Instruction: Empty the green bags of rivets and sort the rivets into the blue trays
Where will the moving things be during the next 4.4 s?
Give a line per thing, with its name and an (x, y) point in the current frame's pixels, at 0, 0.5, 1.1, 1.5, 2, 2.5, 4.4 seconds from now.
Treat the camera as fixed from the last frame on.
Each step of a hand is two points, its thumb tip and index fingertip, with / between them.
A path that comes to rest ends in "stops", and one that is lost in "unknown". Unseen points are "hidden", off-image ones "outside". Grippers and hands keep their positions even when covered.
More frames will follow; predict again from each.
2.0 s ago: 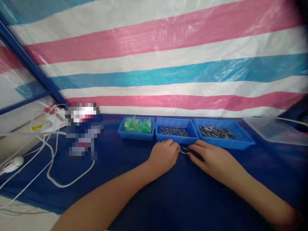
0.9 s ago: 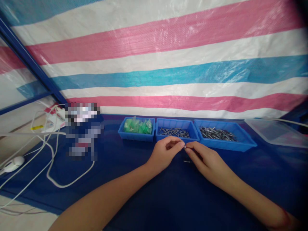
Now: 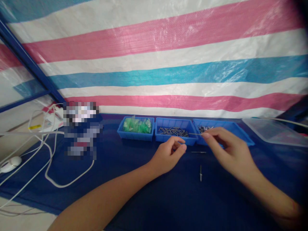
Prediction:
single metal rivet: (201, 173) (201, 173) (199, 179) (188, 147) (188, 146) (188, 149) hidden
left hand: (186, 147)/(186, 144) (203, 188)/(212, 182) (201, 182)/(200, 181) (189, 150)/(186, 148) (185, 145)/(184, 142) (188, 146)/(186, 147) (188, 150)/(190, 149)
right hand: (205, 138)/(204, 139) (239, 123)/(241, 124) (218, 131)/(217, 131) (190, 153)/(186, 150) (190, 151)/(188, 154) (187, 152)/(182, 153) unknown

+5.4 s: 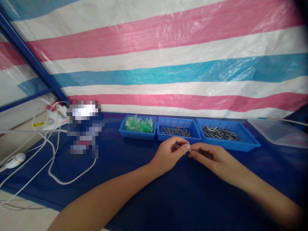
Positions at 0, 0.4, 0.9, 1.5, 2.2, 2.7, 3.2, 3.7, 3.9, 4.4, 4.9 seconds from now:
single metal rivet: (190, 151) (191, 151) (190, 150) (205, 136) hidden hidden hidden hidden hidden hidden hidden
left hand: (190, 147)/(189, 147) (191, 148)/(191, 148) (191, 148)/(191, 148) (190, 148)/(191, 149) (190, 150)/(192, 150) (198, 174)/(199, 172) (206, 176)/(202, 168) (200, 192)/(205, 172) (202, 195)/(208, 176) (165, 146)/(167, 134) (142, 139)/(142, 136)
right hand: (190, 153)/(184, 154) (189, 155)/(183, 156) (189, 154)/(187, 155) (211, 136)/(210, 136) (224, 130)/(223, 128) (207, 168)/(210, 174) (195, 170)/(193, 175) unknown

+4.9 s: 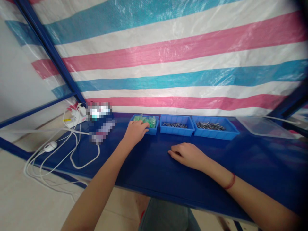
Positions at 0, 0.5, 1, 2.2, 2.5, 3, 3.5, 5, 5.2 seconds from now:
small blue plastic tray: (146, 126) (149, 144) (170, 138) (192, 137) (203, 139) (242, 125) (175, 123) (145, 120) (145, 120)
bunch of green rivet bags: (146, 121) (151, 142) (165, 133) (174, 143) (183, 148) (194, 150) (190, 153) (184, 155) (182, 154)
left hand: (148, 130)/(148, 128) (155, 151)/(152, 139) (161, 137)/(161, 128) (171, 134)/(168, 129) (185, 150)/(181, 137) (197, 159)/(188, 142) (164, 141)/(165, 135) (179, 172)/(183, 144) (182, 171)/(184, 146)
right hand: (170, 152)/(178, 159) (163, 163)/(165, 132) (174, 146)/(177, 122) (187, 142)/(190, 117) (197, 141)/(194, 117) (237, 129)/(244, 97) (206, 157)/(204, 123) (187, 168)/(181, 141) (184, 164)/(177, 139)

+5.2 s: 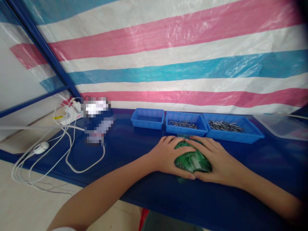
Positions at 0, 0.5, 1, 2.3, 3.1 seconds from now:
bunch of green rivet bags: (192, 159) (193, 158) (193, 158) (190, 157) (202, 159)
left hand: (195, 182)/(195, 150) (195, 178)/(195, 151) (195, 179)/(194, 151) (194, 175)/(197, 151) (193, 174)/(192, 155)
right hand: (194, 172)/(186, 142) (196, 170)/(187, 143) (197, 170)/(187, 144) (199, 158)/(193, 144) (223, 143)/(216, 142)

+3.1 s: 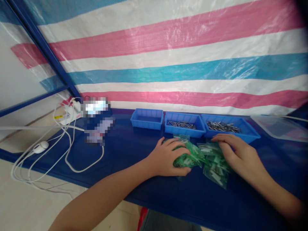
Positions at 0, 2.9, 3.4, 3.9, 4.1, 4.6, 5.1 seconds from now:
small blue plastic tray: (185, 124) hidden hidden (209, 96) (191, 101) (176, 115) (175, 117)
left hand: (191, 173)/(191, 155) (200, 166)/(203, 158) (204, 168)/(210, 153) (159, 121)/(159, 112) (156, 123)/(154, 119) (151, 120)/(148, 119) (151, 121)/(150, 120)

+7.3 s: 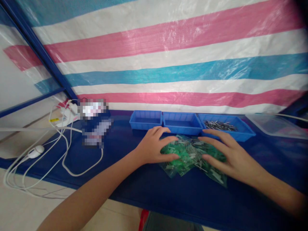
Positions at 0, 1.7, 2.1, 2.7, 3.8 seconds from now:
wide blue plastic tray: (226, 127) (242, 126) (230, 128) (199, 135) (197, 134)
bunch of green rivet bags: (193, 156) (202, 159) (203, 159) (207, 163) (205, 162)
large pile of dark metal rivets: (220, 126) (237, 126) (222, 130) (187, 139) (184, 140)
left hand: (179, 159)/(178, 140) (192, 171)/(188, 148) (194, 174)/(184, 137) (193, 173)/(191, 145) (190, 151)/(191, 141)
right hand: (204, 155)/(198, 140) (258, 125)/(261, 127) unknown

